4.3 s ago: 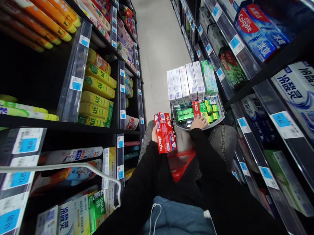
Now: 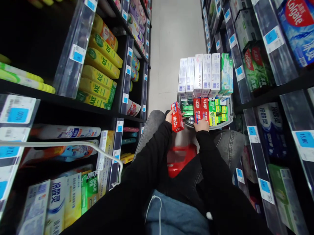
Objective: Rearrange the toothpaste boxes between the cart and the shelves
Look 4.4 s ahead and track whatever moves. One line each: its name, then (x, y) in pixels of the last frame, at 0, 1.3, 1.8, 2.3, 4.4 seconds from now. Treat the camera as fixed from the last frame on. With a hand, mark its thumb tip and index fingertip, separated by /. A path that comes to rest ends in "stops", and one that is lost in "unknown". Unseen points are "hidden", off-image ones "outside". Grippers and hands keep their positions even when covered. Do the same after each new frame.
red toothpaste box: (205, 110) (206, 110) (206, 110) (208, 107) (201, 102)
red toothpaste box: (197, 110) (200, 109) (199, 109) (200, 108) (200, 117)
red toothpaste box: (177, 117) (178, 128) hidden hidden (180, 125)
left hand: (174, 108)/(183, 110) (179, 116)/(180, 118) unknown
right hand: (195, 123)/(204, 120) (195, 122)/(203, 123) (194, 122)/(203, 122) (194, 122)/(204, 120) (194, 106)/(202, 95)

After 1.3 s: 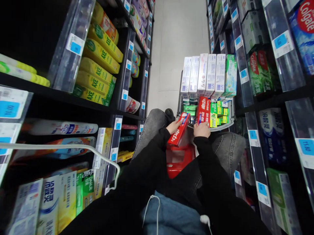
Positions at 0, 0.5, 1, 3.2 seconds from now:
red toothpaste box: (207, 112) (207, 111) (209, 108) (203, 103)
red toothpaste box: (201, 110) (200, 110) (201, 109) (201, 118)
right hand: (196, 123)/(204, 125) (195, 123)/(204, 123) (195, 123)/(205, 121) (196, 107)/(204, 96)

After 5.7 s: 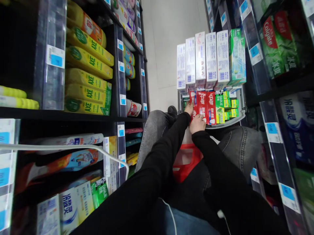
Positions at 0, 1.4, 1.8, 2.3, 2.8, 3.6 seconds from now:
red toothpaste box: (211, 108) (209, 102) (209, 103) (210, 103) (210, 103) (210, 100)
left hand: (193, 100)/(191, 100) (199, 21)/(192, 27) (204, 35)/(196, 44) (211, 30)/(199, 45) (230, 33)/(221, 36) (250, 49)/(246, 34)
right hand: (194, 120)/(198, 116) (205, 108)/(205, 107) (200, 106)/(200, 105) (200, 107)/(200, 107) (202, 106)/(201, 106) (205, 106)/(204, 106)

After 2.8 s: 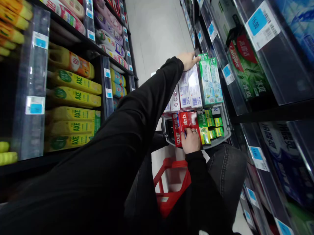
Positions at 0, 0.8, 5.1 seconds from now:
red toothpaste box: (194, 125) (194, 122) (193, 140)
red toothpaste box: (184, 125) (187, 127) (183, 142)
left hand: (201, 57)/(195, 59) (214, 83)/(209, 66) outside

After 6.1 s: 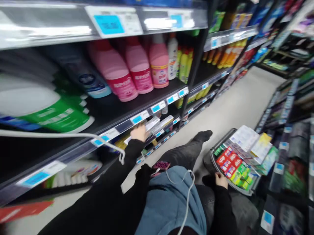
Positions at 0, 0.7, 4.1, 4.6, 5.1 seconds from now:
yellow and white toothpaste box: (147, 127) (254, 134) (248, 131) (251, 131) (254, 131)
left hand: (149, 132)/(144, 127) (256, 130)/(247, 131) (249, 127)/(242, 126) unknown

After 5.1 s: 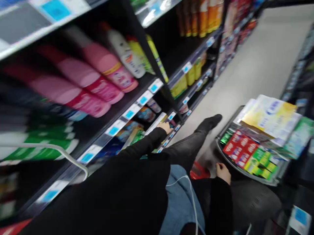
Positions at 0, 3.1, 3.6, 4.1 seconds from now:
yellow and white toothpaste box: (260, 110) (260, 110) (256, 104) (250, 107)
yellow and white toothpaste box: (156, 124) (196, 143) (302, 155) (296, 130)
left hand: (174, 126)/(167, 127) (203, 137)/(202, 140) (259, 121)/(254, 115) (246, 111)/(245, 105)
right hand: (216, 165)/(215, 165) (284, 138)/(282, 138) (299, 154)/(295, 152) (299, 127)/(296, 129)

